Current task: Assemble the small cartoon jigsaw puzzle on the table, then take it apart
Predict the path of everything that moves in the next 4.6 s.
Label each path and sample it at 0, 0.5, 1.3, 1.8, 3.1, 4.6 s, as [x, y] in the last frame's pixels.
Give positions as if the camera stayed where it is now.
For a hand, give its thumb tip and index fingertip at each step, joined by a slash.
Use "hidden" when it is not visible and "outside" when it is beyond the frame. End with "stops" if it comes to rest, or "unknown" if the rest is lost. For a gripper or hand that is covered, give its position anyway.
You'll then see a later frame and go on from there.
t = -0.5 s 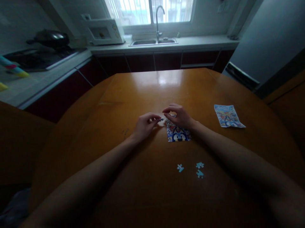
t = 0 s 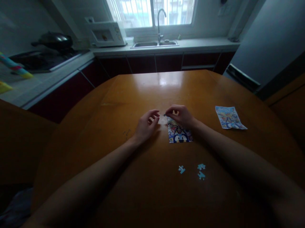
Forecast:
light blue puzzle piece: [165, 115] [172, 115] [172, 114] [172, 115] [172, 115] hidden
left hand: [159, 118]/[160, 112] [168, 132]/[174, 125] [169, 132]/[174, 125] [168, 132]/[174, 125] [168, 132]/[174, 125] [179, 168]/[187, 170]
right hand: [167, 115]/[166, 116] [174, 114]/[172, 115] [174, 113]/[172, 115] [176, 112]/[171, 115] [177, 112]/[173, 116] [191, 142]/[184, 148]

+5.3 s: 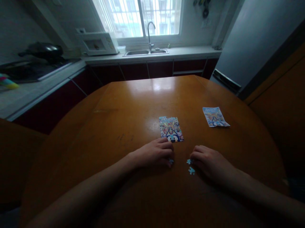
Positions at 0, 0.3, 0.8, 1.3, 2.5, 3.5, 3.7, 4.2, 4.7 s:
light blue puzzle piece: [171, 162] [171, 160] [167, 131] [168, 117] [168, 118] [167, 118] [167, 117] hidden hidden
left hand: [173, 168]/[173, 161] [173, 166]/[170, 161] [164, 135]/[165, 134] [163, 136]/[165, 129] stops
right hand: [194, 160]/[192, 165] [186, 154]/[183, 156] [168, 130]/[169, 131] [168, 114]/[167, 115] [172, 116]/[167, 119] [171, 115]/[167, 119] [172, 115]/[167, 116] [183, 130]/[179, 132] [193, 161]/[192, 162]

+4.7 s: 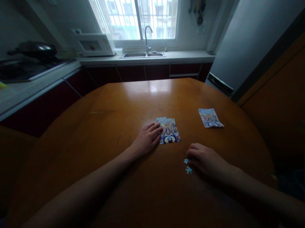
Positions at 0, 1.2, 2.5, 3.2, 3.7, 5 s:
light blue puzzle piece: [186, 161] [168, 117] [168, 117] [169, 118] [168, 118] hidden
right hand: [190, 160]/[189, 162] [170, 116]/[168, 117] [171, 116]/[167, 118] [173, 116]/[169, 119] [172, 116]/[167, 120] [190, 170]/[187, 169]

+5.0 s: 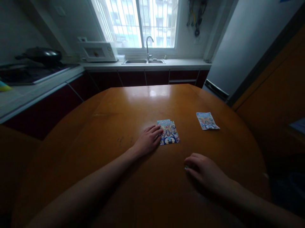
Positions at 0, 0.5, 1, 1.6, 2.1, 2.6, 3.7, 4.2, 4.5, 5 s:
light blue puzzle piece: [186, 168] [187, 169] [179, 142] [172, 120] stops
right hand: [189, 169]/[186, 168] [191, 172]/[188, 171] [188, 163]/[187, 166] [172, 119]/[171, 119] stops

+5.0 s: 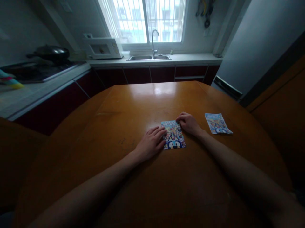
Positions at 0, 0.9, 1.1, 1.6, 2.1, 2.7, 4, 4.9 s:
small cartoon jigsaw puzzle: [173, 135] [173, 135] [175, 134] [210, 127] [228, 125] [227, 127] [219, 124] [167, 147]
cartoon reference picture sheet: [217, 124] [217, 124] [217, 124] [232, 120] [241, 122] [246, 125] [246, 125] [241, 122]
left hand: [165, 141]/[167, 132] [166, 146]/[165, 129] [167, 145]/[167, 128] [203, 137]/[199, 123] [219, 127]/[212, 115] [163, 145]/[159, 131] [162, 146]/[161, 135] [162, 146]/[163, 137]
right hand: [179, 120]/[176, 122] [195, 135]/[188, 133] [214, 136]/[207, 124] [240, 128]/[230, 121] [254, 132]/[245, 121] [178, 138]/[177, 125] [223, 124]/[221, 120] [241, 118]/[242, 113]

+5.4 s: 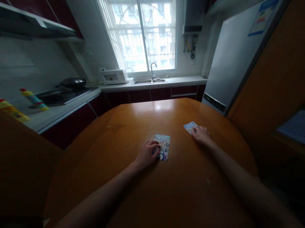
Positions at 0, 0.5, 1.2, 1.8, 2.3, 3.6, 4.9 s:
small cartoon jigsaw puzzle: [162, 148] [161, 149] [161, 148] [136, 155] [135, 155] stops
cartoon reference picture sheet: [192, 129] [185, 136] [188, 137] stops
left hand: [159, 149]/[162, 148] [156, 144]/[158, 142] [161, 143]/[158, 141] [137, 141]/[138, 140] [140, 149]/[139, 144] [133, 140]/[134, 136] [134, 144]/[134, 144]
right hand: [192, 132]/[194, 130] [186, 136]/[189, 132] [167, 147]/[169, 135] [140, 141]/[139, 140] [142, 140]/[140, 141] [144, 137]/[141, 134] [141, 142]/[139, 143]

